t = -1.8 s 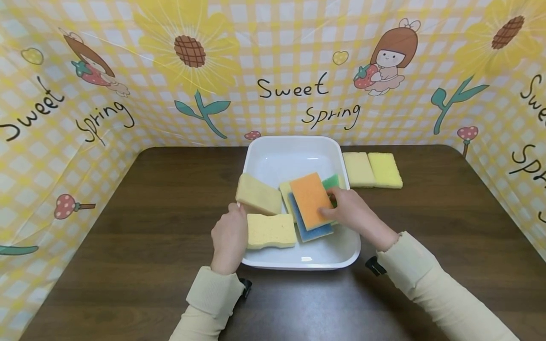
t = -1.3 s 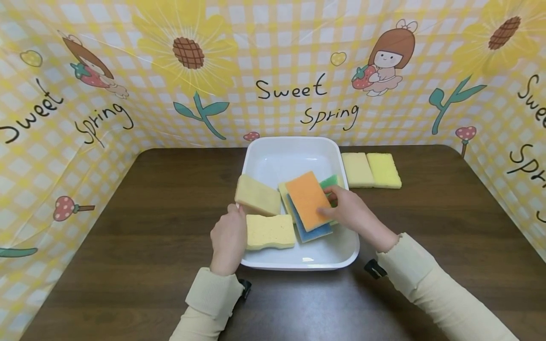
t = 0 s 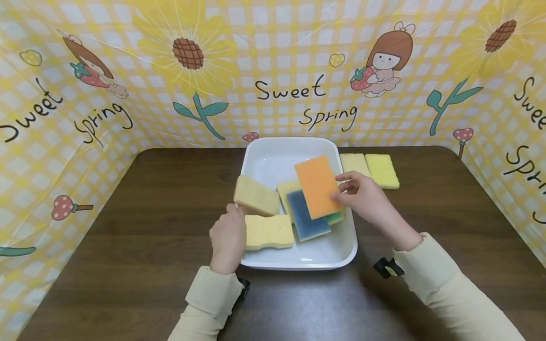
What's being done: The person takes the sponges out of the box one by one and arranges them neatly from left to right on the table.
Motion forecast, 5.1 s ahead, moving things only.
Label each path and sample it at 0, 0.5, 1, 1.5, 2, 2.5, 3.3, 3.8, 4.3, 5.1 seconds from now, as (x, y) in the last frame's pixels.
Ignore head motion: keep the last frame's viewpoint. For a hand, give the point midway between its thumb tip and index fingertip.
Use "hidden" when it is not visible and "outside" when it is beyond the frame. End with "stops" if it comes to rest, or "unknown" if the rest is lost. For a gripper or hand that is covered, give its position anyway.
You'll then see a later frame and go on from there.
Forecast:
orange sponge: (319, 187) (350, 165) (378, 157) (402, 150) (418, 158) (417, 165) (412, 168) (410, 170) stops
right hand: (324, 187) (354, 169) (380, 162) (401, 158) (418, 163) (417, 169) (414, 172) (412, 175) stops

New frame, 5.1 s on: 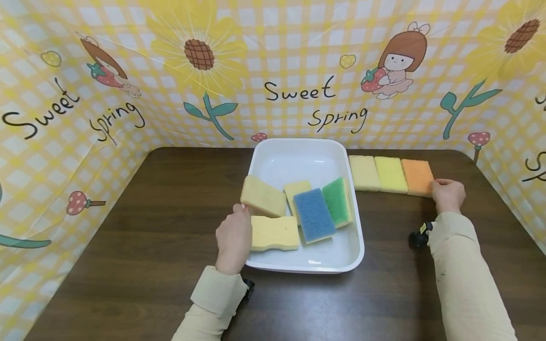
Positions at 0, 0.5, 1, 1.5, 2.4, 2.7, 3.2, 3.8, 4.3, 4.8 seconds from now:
right hand: (422, 182) (435, 161) (418, 138) (366, 153) (317, 202) (312, 210) (311, 213) stops

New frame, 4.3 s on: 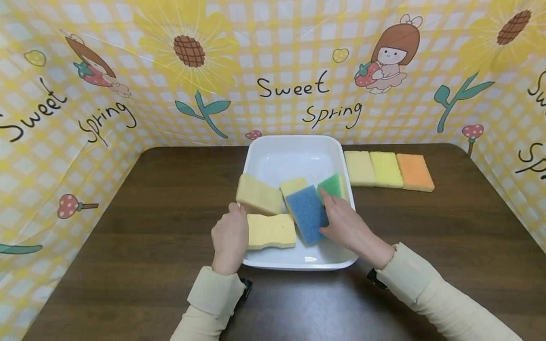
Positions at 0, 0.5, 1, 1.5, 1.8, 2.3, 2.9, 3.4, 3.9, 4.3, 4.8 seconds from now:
blue sponge: (307, 215) (306, 217) (302, 219) (302, 220) (304, 217) (310, 209) (328, 194) (339, 194) (357, 190) (371, 187) (376, 195)
right hand: (312, 208) (310, 212) (306, 214) (307, 218) (308, 216) (314, 207) (331, 194) (341, 192) (358, 187) (375, 184) (378, 193)

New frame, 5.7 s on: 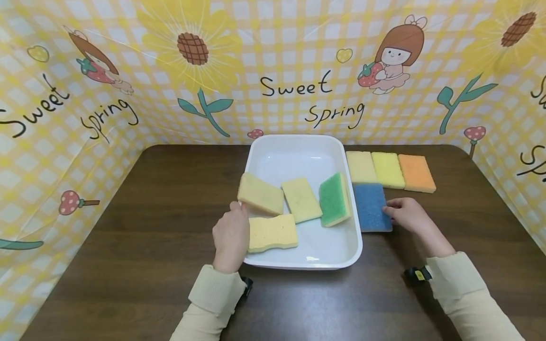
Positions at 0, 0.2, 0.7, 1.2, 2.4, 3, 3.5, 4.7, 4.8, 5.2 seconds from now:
right hand: (374, 207) (373, 207) (373, 206) (371, 205) (373, 202) (367, 189) (335, 189) (279, 220) (279, 220) (277, 224)

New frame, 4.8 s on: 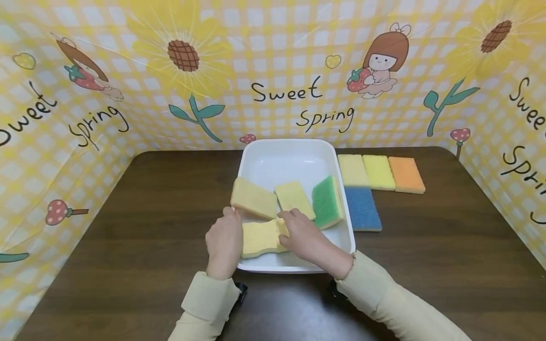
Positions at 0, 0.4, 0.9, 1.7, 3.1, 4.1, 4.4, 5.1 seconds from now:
wavy-edged yellow sponge: (264, 237) (264, 237) (263, 237) (264, 236) (267, 246) (288, 226) (302, 213) (336, 210)
right hand: (272, 224) (270, 228) (271, 229) (271, 229) (272, 238) (289, 222) (305, 212) (340, 208)

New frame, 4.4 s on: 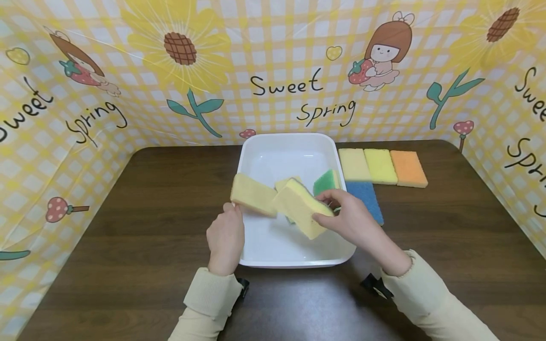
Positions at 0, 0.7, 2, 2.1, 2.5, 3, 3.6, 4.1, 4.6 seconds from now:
wavy-edged yellow sponge: (303, 208) (337, 205) (396, 192) (399, 191) (403, 193) (401, 198) (397, 200) stops
right hand: (306, 208) (341, 203) (399, 193) (402, 193) (407, 197) (405, 203) (400, 205) stops

